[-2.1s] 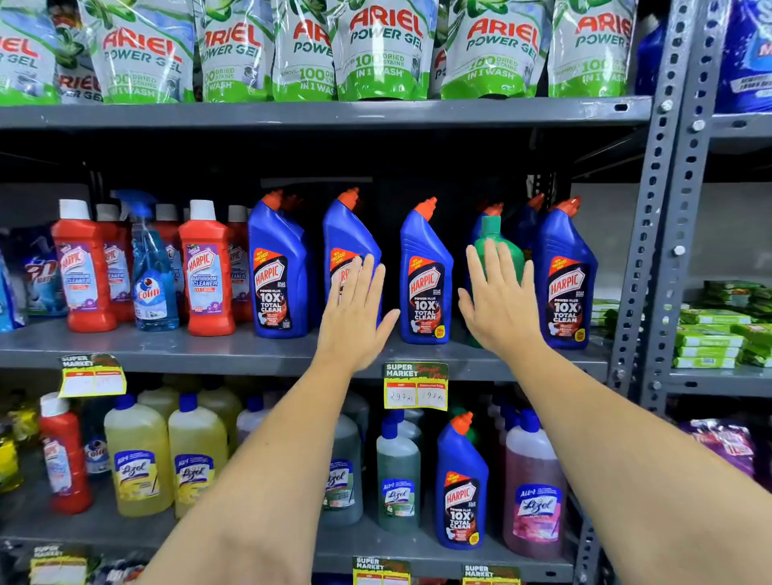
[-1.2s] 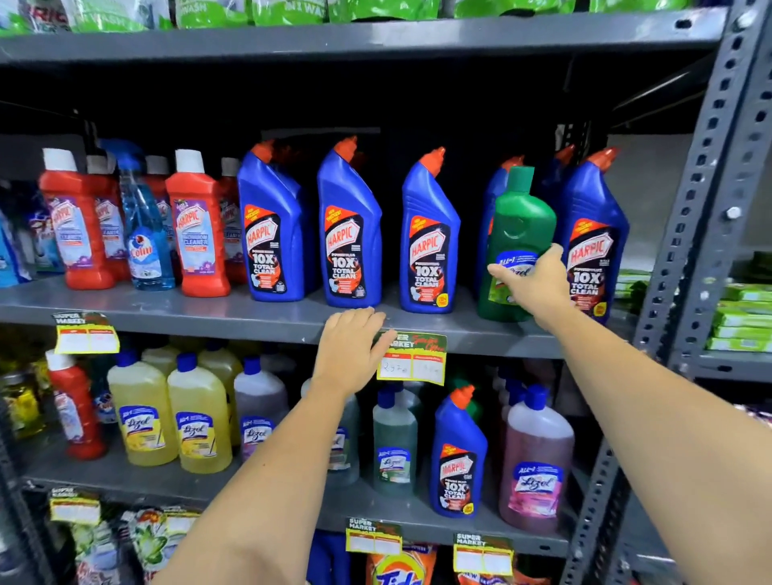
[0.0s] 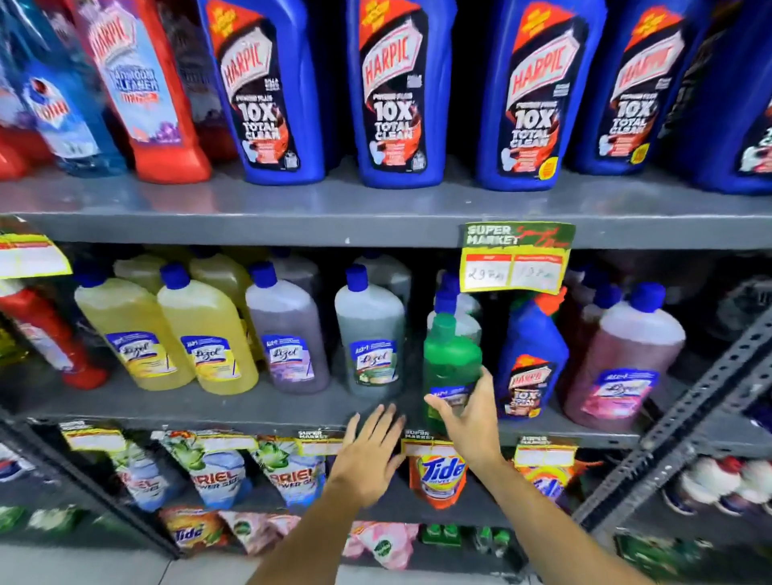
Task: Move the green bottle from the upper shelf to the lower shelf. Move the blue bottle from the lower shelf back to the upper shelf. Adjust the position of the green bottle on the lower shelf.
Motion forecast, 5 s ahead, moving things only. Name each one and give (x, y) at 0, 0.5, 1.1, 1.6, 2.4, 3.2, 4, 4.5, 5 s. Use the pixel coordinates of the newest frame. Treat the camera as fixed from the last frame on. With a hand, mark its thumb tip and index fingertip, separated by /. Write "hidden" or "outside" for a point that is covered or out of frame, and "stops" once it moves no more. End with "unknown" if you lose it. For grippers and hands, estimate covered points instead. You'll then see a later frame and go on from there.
blue Harpic toilet cleaner bottle: (531, 359) (531, 359) (528, 355) (592, 371) (706, 43) (684, 43) (684, 39) (667, 83) (667, 83)
left hand: (397, 463)/(393, 436) (396, 454)/(397, 417) (411, 454)/(400, 413) (459, 259)/(461, 225) (481, 210)/(458, 200) (480, 210)/(456, 201) (480, 210)/(455, 201) (479, 209)/(457, 201) (422, 385)/(412, 342)
right hand: (426, 399)/(461, 368) (420, 408)/(482, 361) (486, 362)/(569, 345) (533, 392)/(631, 346) (633, 50)/outside (577, 158)/(732, 76) (581, 159)/(729, 74) (662, 180)/(736, 134) (484, 393)/(496, 356)

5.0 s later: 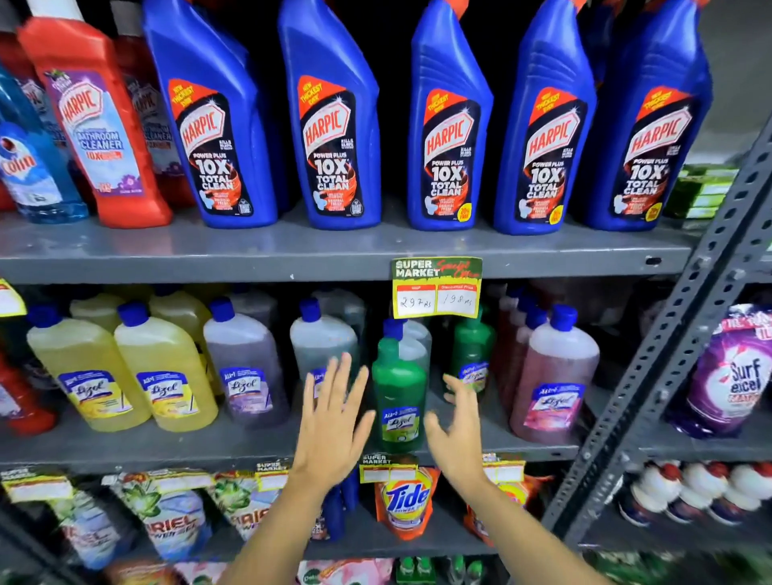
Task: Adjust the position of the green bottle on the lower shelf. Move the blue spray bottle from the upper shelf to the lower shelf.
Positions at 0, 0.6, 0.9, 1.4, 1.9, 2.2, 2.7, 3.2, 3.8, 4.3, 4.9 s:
green Lizol bottle: (398, 394) (396, 387) (408, 388) (477, 378) (475, 376) (475, 375) (480, 376) (480, 376) hidden hidden hidden
left hand: (371, 408)/(362, 368) (362, 487)/(352, 451) (363, 491)/(353, 452) (366, 491)/(355, 454) (364, 489)/(351, 460) (365, 490)/(351, 461) (360, 460)/(353, 430) (190, 330)/(176, 293) outside outside outside
right hand: (429, 412)/(439, 377) (364, 418)/(419, 388) (378, 420)/(433, 389) (443, 406)/(497, 382) (444, 409)/(497, 380) (443, 407)/(500, 380) (456, 416)/(511, 403) (283, 288)/(279, 235) outside outside outside

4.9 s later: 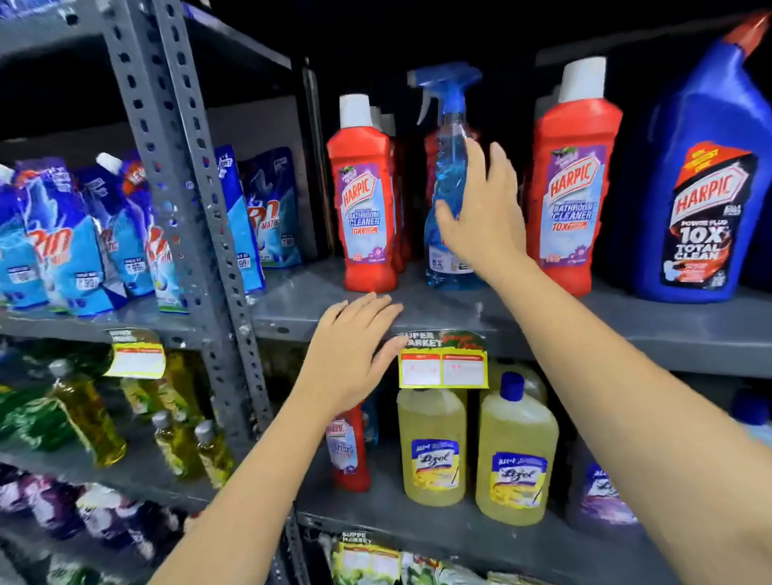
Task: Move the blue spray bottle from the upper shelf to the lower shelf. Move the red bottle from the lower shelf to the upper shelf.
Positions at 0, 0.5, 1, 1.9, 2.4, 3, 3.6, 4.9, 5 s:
blue Colin spray bottle: (452, 195) (454, 196) (471, 184) (441, 465) (439, 464) (419, 466) stops
red Harpic bathroom cleaner bottle: (347, 446) (347, 446) (347, 446) (347, 446) (347, 446) (347, 446) (347, 426) (452, 198) (452, 199)
left hand: (402, 335)/(395, 308) (400, 332)/(397, 310) (397, 336)/(392, 309) (389, 549)/(394, 504) (393, 560)/(390, 528) (344, 549)/(338, 522) (335, 546)/(333, 522) (369, 326)/(375, 310) (368, 325)/(374, 309)
right hand: (444, 202)/(475, 145) (440, 210)/(469, 190) (446, 187)/(490, 156) (438, 492)/(456, 460) (441, 512)/(460, 472) (385, 497)/(380, 486) (339, 440)/(356, 423) (443, 217)/(462, 194) (440, 251)/(461, 215)

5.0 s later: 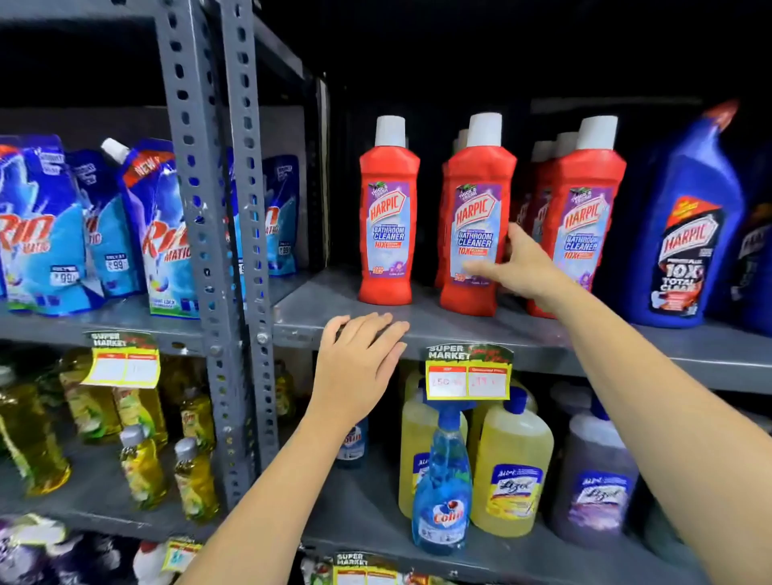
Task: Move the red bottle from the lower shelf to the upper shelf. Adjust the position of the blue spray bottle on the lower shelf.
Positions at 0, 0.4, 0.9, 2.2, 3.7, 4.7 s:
blue Colin spray bottle: (443, 482) (443, 482) (443, 482) (443, 482) (355, 444) (347, 440)
left hand: (398, 337)/(400, 321) (398, 336)/(400, 321) (396, 337)/(399, 321) (348, 505)/(349, 472) (346, 575)/(340, 532) (345, 578)/(339, 531)
right hand: (463, 269)/(481, 237) (460, 290)/(489, 262) (462, 291)/(478, 260) (483, 450)/(488, 440) (354, 481)/(374, 453) (345, 478)/(363, 451)

